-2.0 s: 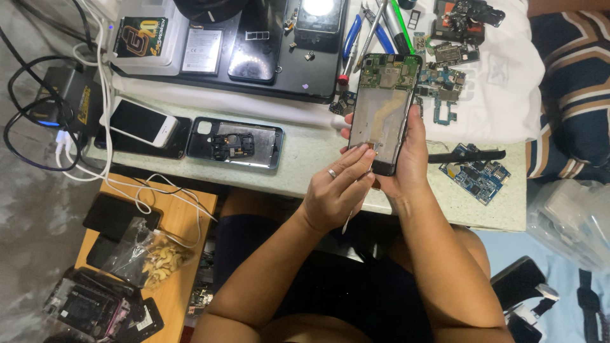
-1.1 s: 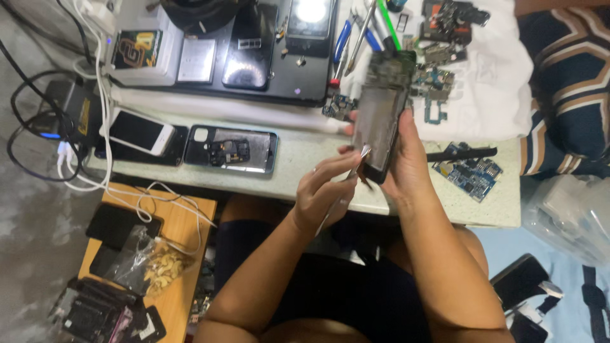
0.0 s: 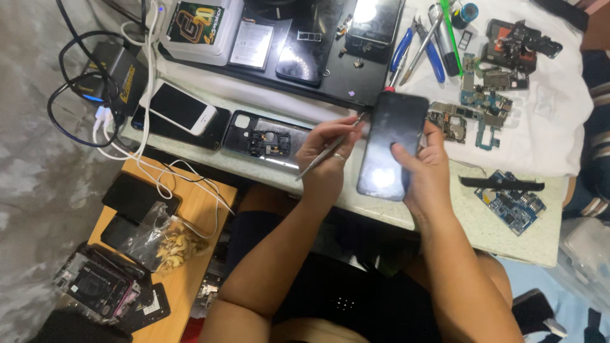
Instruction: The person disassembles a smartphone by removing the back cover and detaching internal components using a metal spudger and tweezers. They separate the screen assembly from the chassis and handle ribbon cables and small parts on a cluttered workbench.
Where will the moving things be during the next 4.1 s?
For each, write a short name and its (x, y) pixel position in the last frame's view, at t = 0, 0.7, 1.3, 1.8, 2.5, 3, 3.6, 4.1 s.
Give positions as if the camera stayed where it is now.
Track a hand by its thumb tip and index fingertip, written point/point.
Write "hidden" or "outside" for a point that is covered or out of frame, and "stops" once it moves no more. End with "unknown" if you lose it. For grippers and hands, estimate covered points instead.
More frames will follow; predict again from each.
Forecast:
black smartphone with exposed internals: (393, 146) (432, 134) (439, 131) (439, 132) (431, 135) (412, 157) (377, 133) (477, 136)
metal spudger: (331, 148) (344, 158) (348, 162) (350, 166) (349, 165) (333, 168) (296, 160) (362, 167)
left hand: (352, 134)/(350, 127) (375, 153)/(371, 144) (380, 157)/(381, 147) (385, 161)/(383, 151) (382, 156)/(382, 145) (366, 146)/(365, 134) (326, 124)/(318, 116) (393, 150)/(390, 137)
right hand: (393, 145)/(413, 118) (435, 133)/(458, 115) (443, 132)/(465, 116) (440, 134)/(466, 116) (428, 138)/(463, 117) (412, 162)/(427, 124) (434, 195)/(432, 205) (449, 143)/(443, 139)

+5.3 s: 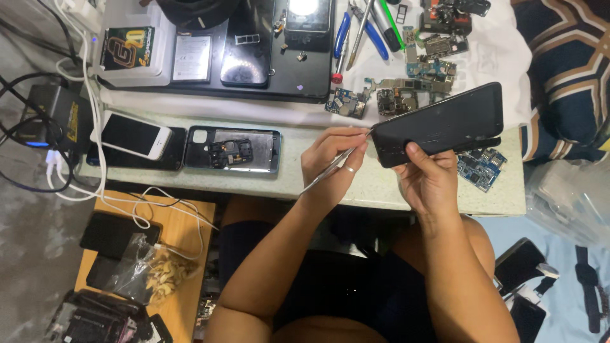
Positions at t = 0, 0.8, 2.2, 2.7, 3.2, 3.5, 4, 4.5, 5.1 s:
black smartphone with exposed internals: (437, 124) (435, 125) (428, 126) (427, 126) (426, 127) (400, 133) (374, 151) (369, 155) (364, 157)
metal spudger: (335, 163) (328, 155) (316, 145) (314, 146) (315, 149) (292, 156) (269, 159) (285, 165) (290, 168)
left hand: (366, 144)/(360, 137) (362, 136)/(357, 130) (354, 142)/(354, 138) (355, 148)/(355, 140) (354, 149)/(356, 139) (332, 149)/(332, 141) (314, 154)/(312, 149) (325, 159)/(322, 157) (327, 166)/(325, 161)
right hand: (411, 145)/(413, 133) (404, 145)/(407, 134) (403, 150)/(403, 138) (406, 152)/(402, 140) (403, 151)/(399, 137) (405, 151)/(406, 136) (403, 149)/(415, 135) (350, 177)/(351, 156) (341, 177)/(350, 159)

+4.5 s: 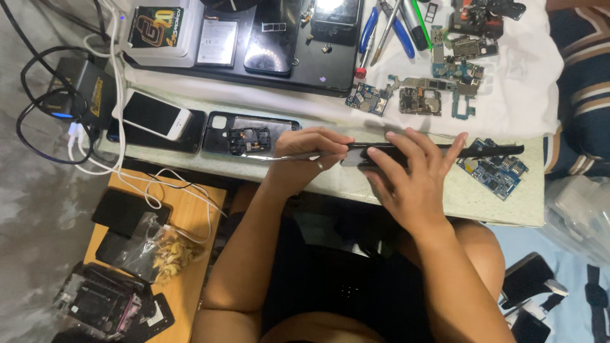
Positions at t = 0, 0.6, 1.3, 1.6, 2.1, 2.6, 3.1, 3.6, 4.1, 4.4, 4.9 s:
metal spudger: (303, 155) (308, 159) (301, 165) (302, 175) (313, 165) (325, 157) (328, 167) (331, 166) (338, 165) (336, 164) (334, 152)
left hand: (343, 153)/(342, 151) (345, 160)/(344, 154) (340, 161)/(333, 155) (335, 166)/(332, 162) (346, 162)/(327, 155) (355, 156)/(340, 146) (358, 162)/(348, 158) (365, 164)/(353, 159) (371, 164)/(362, 160) (371, 164)/(362, 160) (370, 162)/(355, 155)
right hand: (367, 174)/(371, 152) (358, 172)/(369, 155) (361, 169)/(370, 157) (359, 169)/(369, 157) (358, 170)/(367, 157) (360, 171)/(374, 155) (383, 163)/(391, 155) (382, 163)/(390, 152) (382, 163)/(390, 151) (383, 163)/(391, 152) (383, 163)/(403, 158)

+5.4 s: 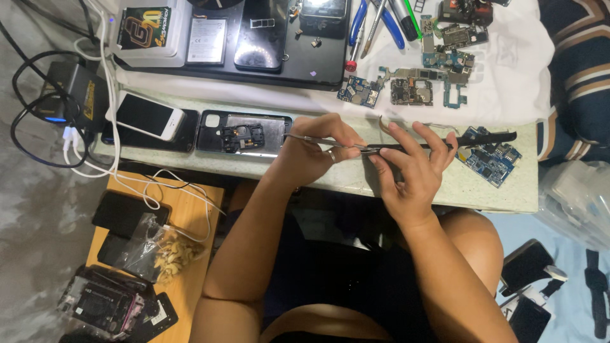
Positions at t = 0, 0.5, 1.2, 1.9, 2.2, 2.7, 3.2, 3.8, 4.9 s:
metal spudger: (322, 142) (321, 158) (330, 161) (327, 152) (329, 168) (328, 157) (335, 169) (337, 149) (334, 147)
left hand: (361, 153)/(345, 148) (359, 160)/(342, 158) (367, 157)/(352, 157) (365, 158)/(349, 154) (369, 162)/(353, 161) (368, 160)/(351, 156) (369, 159)/(355, 161) (364, 149)/(363, 143) (362, 149)/(358, 144)
right hand: (371, 156)/(384, 154) (370, 157)/(394, 149) (371, 156)/(394, 147) (371, 155)/(393, 151) (372, 155)/(394, 151) (373, 154)/(395, 151) (372, 157)/(407, 137) (371, 155)/(392, 137) (371, 155)/(391, 140)

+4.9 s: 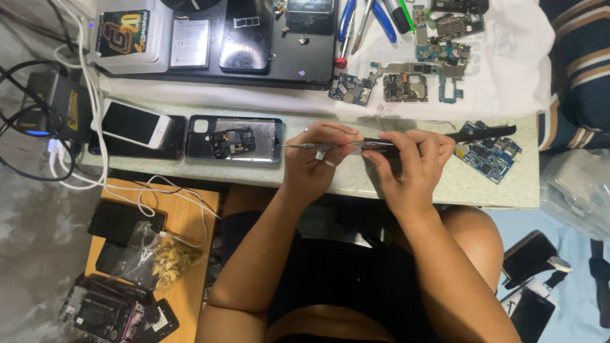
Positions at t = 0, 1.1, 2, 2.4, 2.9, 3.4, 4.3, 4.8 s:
metal spudger: (324, 146) (349, 149) (339, 140) (338, 141) (341, 144) (347, 147) (353, 150) (354, 147)
left hand: (353, 147)/(348, 142) (363, 147)/(362, 148) (363, 139)/(361, 137) (365, 140)/(360, 137) (369, 144)/(363, 140) (374, 144)/(368, 141) (374, 147)/(374, 145) (378, 145)/(374, 142)
right hand: (364, 153)/(383, 136) (368, 152)/(380, 134) (366, 151)/(383, 135) (366, 152)/(382, 135) (366, 152)/(382, 134) (368, 152)/(382, 135) (376, 150)/(396, 140) (376, 149)/(396, 139)

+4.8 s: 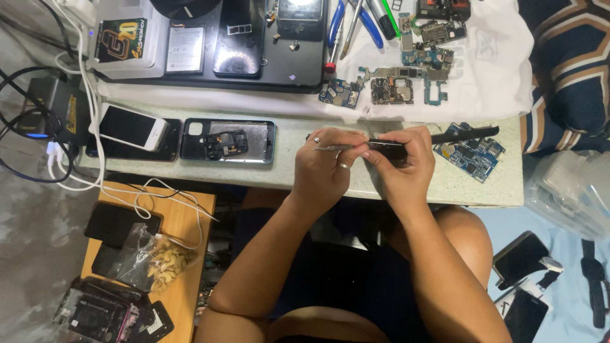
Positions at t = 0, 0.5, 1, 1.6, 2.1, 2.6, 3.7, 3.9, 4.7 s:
metal spudger: (339, 147) (340, 144) (344, 142) (346, 140) (351, 144) (352, 146) (351, 130) (354, 136) (350, 144)
left hand: (363, 145)/(359, 142) (363, 145)/(360, 141) (364, 143)/(360, 139) (367, 143)/(366, 143) (372, 144)/(369, 142) (375, 146)/(369, 142) (372, 135)/(352, 124) (376, 138)/(356, 129) (376, 142)/(357, 140)

